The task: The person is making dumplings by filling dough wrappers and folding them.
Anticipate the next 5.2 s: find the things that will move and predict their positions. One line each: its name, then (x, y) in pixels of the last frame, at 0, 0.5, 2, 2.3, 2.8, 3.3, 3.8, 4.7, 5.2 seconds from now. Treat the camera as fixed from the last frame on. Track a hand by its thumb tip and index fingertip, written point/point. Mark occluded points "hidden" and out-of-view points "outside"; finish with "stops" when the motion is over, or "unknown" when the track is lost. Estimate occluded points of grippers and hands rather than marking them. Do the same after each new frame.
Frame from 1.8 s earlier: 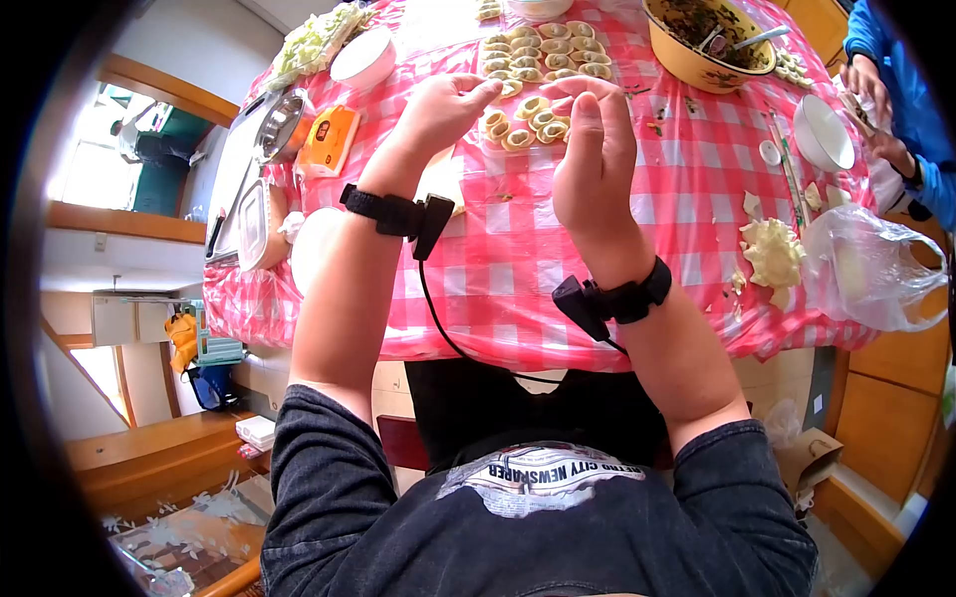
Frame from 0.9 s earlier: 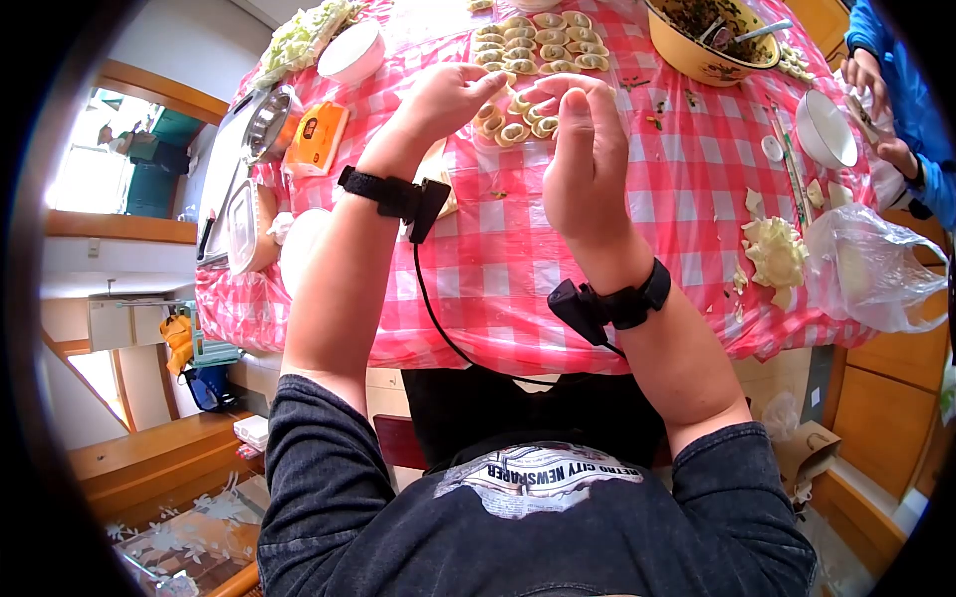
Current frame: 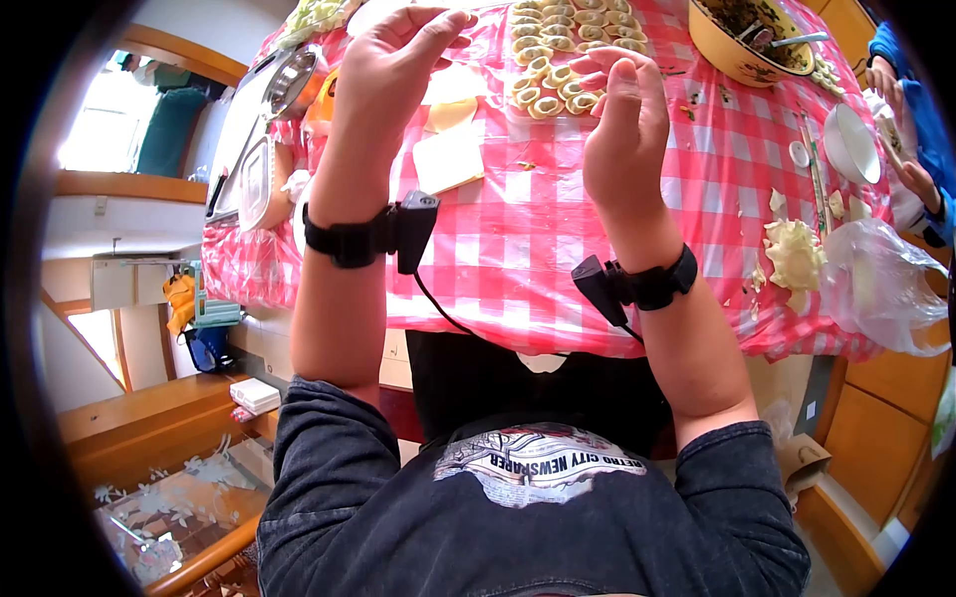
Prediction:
left hand: (450, 13)/(459, 11) (453, 155)/(441, 142) (455, 180)/(454, 159) (454, 176)/(452, 165) (447, 172)/(452, 161) (455, 153)/(449, 126) (462, 151)/(452, 118) (458, 129)/(454, 122) (447, 125)/(442, 123)
right hand: (618, 59)/(591, 58) (610, 60)/(580, 66) (594, 77)/(578, 80) (598, 73)/(575, 82) (596, 71)/(570, 83) (593, 73)/(568, 90) (590, 71)/(561, 98) stops

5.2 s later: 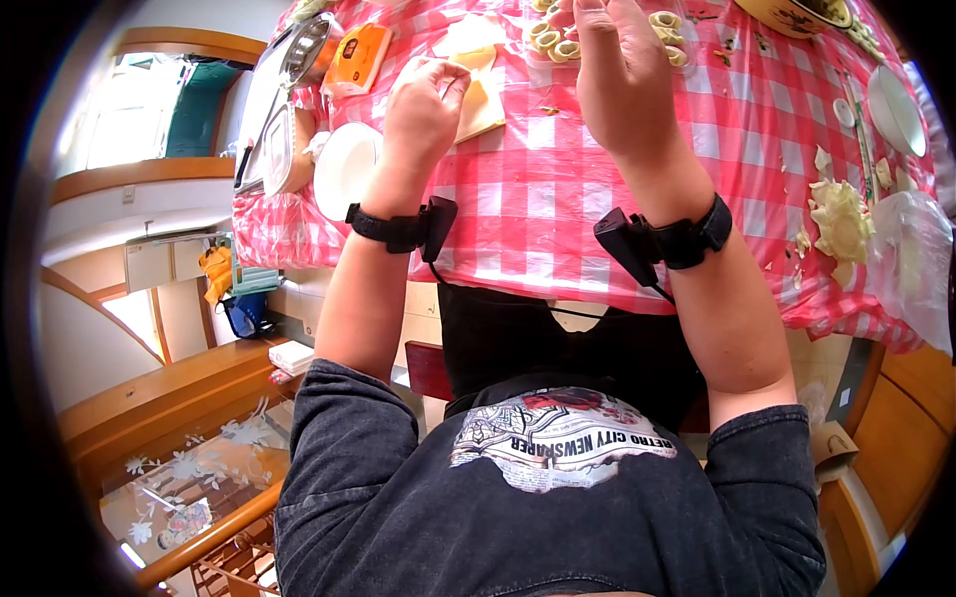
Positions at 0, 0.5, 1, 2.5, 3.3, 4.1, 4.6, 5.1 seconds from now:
square dough wrapper: (476, 106) (476, 106) (476, 106) (429, 144) (450, 138) (426, 151) (345, 303) (386, 241)
left hand: (464, 71)/(460, 69) (467, 73)/(461, 70) (471, 78)/(465, 69) (414, 122)/(415, 117) (422, 114)/(427, 106) (354, 147)/(390, 136) (320, 178)/(381, 152) (358, 194)/(396, 167)
right hand: outside/(574, 25) outside/(570, 19) outside/(568, 23) (551, 7)/(538, 30) (490, 115)/(476, 78) (431, 128)/(438, 115) (320, 250)/(331, 236) (363, 199)/(365, 178)

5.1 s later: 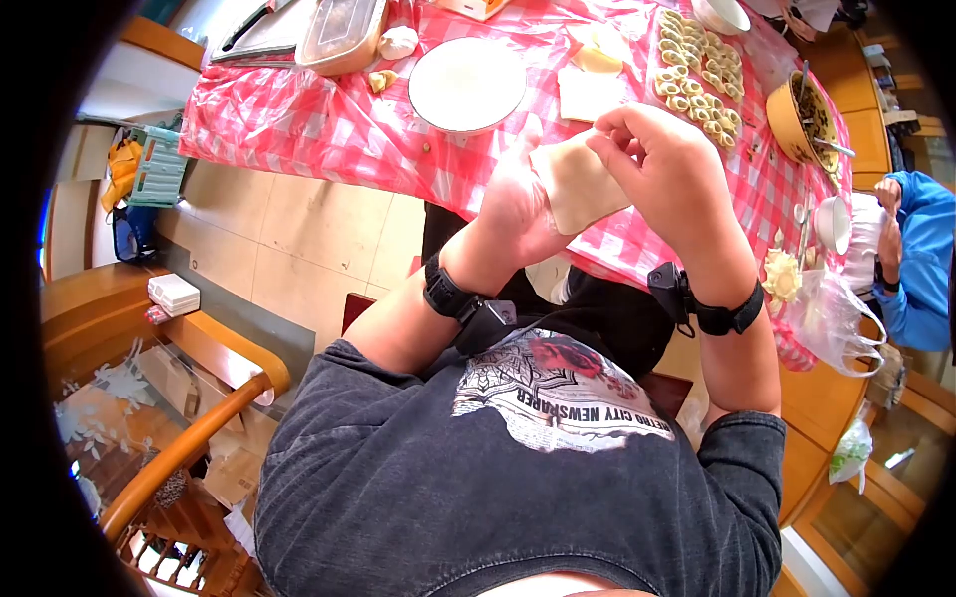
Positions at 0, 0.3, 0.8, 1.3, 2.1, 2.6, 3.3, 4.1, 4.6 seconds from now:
square dough wrapper: (580, 182) (565, 168) (570, 166) (569, 152) (559, 184) (570, 154) (574, 154) (576, 150) (580, 149)
left hand: (532, 119)/(617, 129) (519, 113)/(597, 118) (531, 109)/(597, 128) (552, 88)/(602, 90) (533, 104)/(574, 107) (535, 104)/(600, 117) (545, 111)/(604, 118) stops
right hand: (603, 140)/(609, 124) (612, 106)/(625, 92) (630, 118)/(636, 114) (555, 83)/(543, 69) (468, 113)/(493, 113) (633, 134)/(625, 120) (612, 211)/(613, 184) (578, 225)/(578, 193) (579, 216)/(581, 181)

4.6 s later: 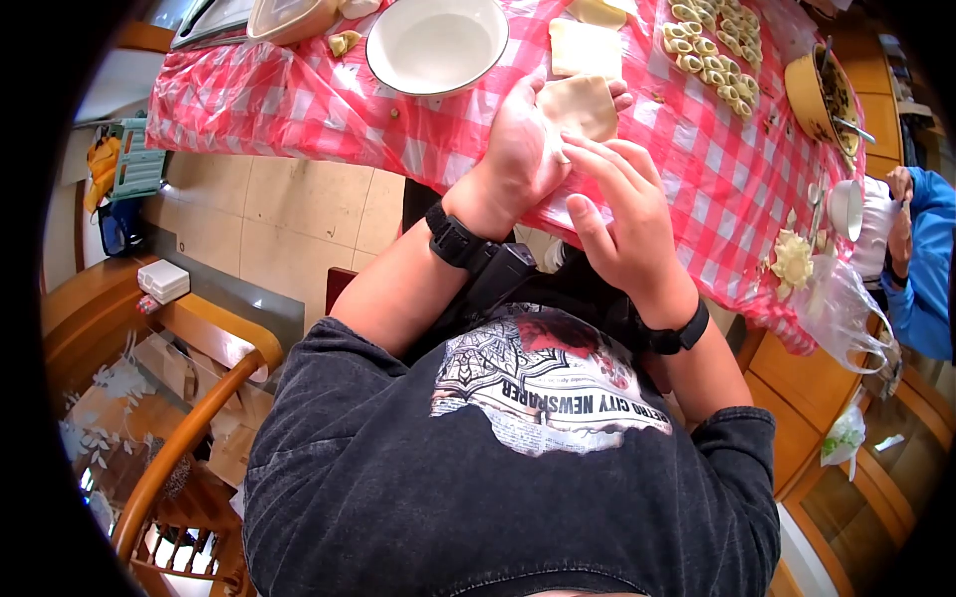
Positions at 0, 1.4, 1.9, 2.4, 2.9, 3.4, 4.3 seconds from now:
square dough wrapper: (577, 112) (599, 118) (617, 116) (701, 115) (741, 98) (730, 94) hidden
metal spoon: hidden hidden hidden hidden hidden (879, 126) (848, 96)
left hand: (539, 69)/(609, 75) (567, 70)/(629, 78) (593, 62)/(655, 69) (700, 54)/(733, 77) (745, 48)/(770, 74) (728, 41)/(754, 68) unknown
right hand: (574, 196)/(577, 154) (586, 223)/(601, 170) (712, 244)/(717, 185) (886, 164)/(877, 159) (858, 122)/(853, 124) (882, 122)/(871, 126) (858, 95)/(844, 95)

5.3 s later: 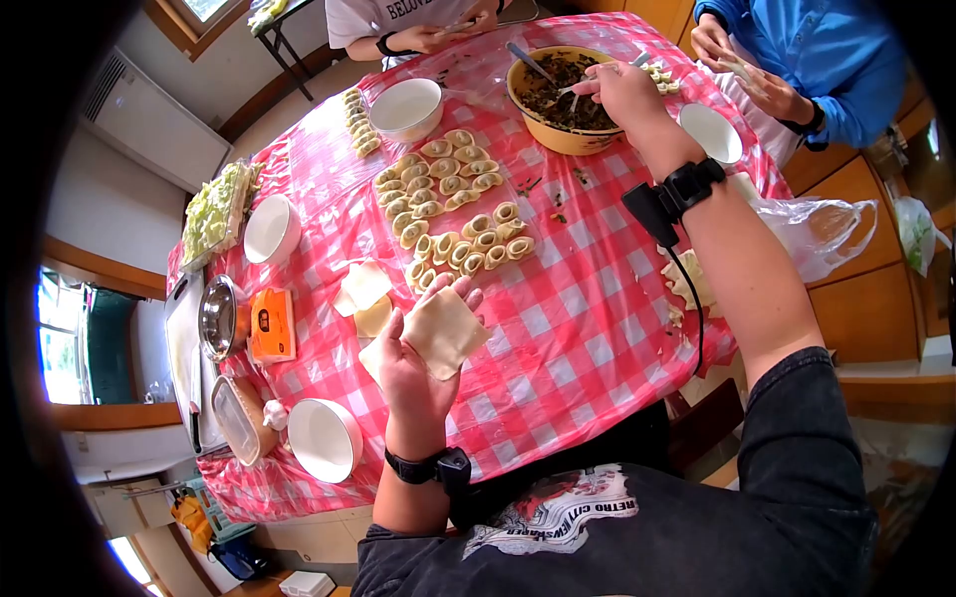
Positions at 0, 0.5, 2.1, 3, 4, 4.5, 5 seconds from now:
metal spoon: (580, 85) (588, 80) (584, 80) (603, 93) (625, 98) stops
right hand: (600, 62)/(588, 67) (608, 60)/(601, 65) (592, 56)/(584, 62) (631, 63)/(617, 72) (659, 66)/(644, 74) stops

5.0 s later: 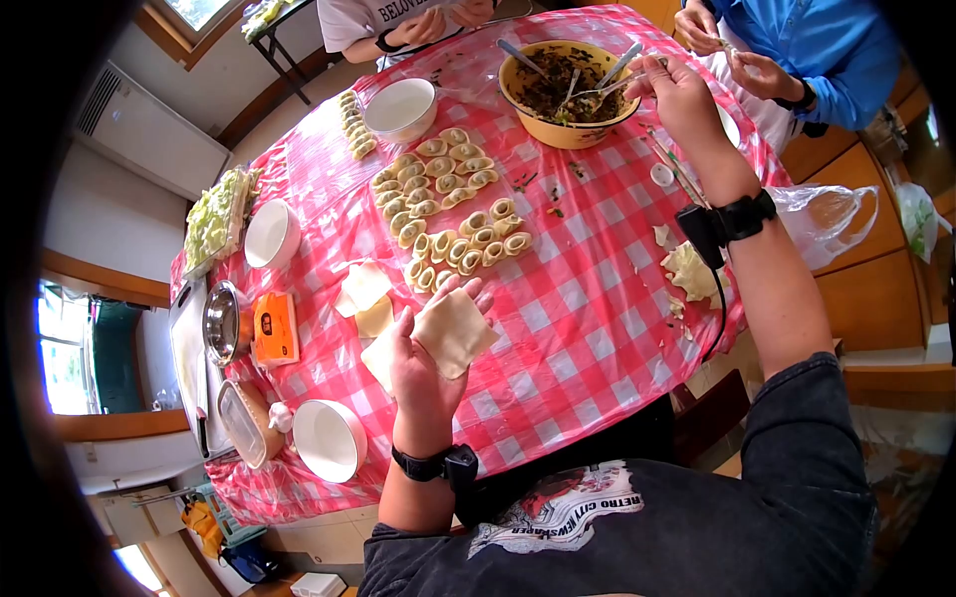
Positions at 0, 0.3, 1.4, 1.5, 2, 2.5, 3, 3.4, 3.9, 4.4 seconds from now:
metal spoon: (609, 90) (610, 90) (596, 102) (568, 141) (484, 298) (463, 339) (466, 335) (506, 277) (591, 88) (550, 108)
portion of vegetable filling: hidden (576, 110) (534, 121) (510, 165) (436, 324) (417, 345) (441, 333) stops
right hand: (645, 56)/(630, 65) (643, 59)/(628, 69) (662, 70)/(634, 74) (647, 96)/(617, 100) (542, 260)/(522, 263) (516, 350)/(502, 333) (524, 354)/(509, 335) (574, 249)/(550, 248) (669, 75)/(643, 72) (560, 108)/(561, 101)

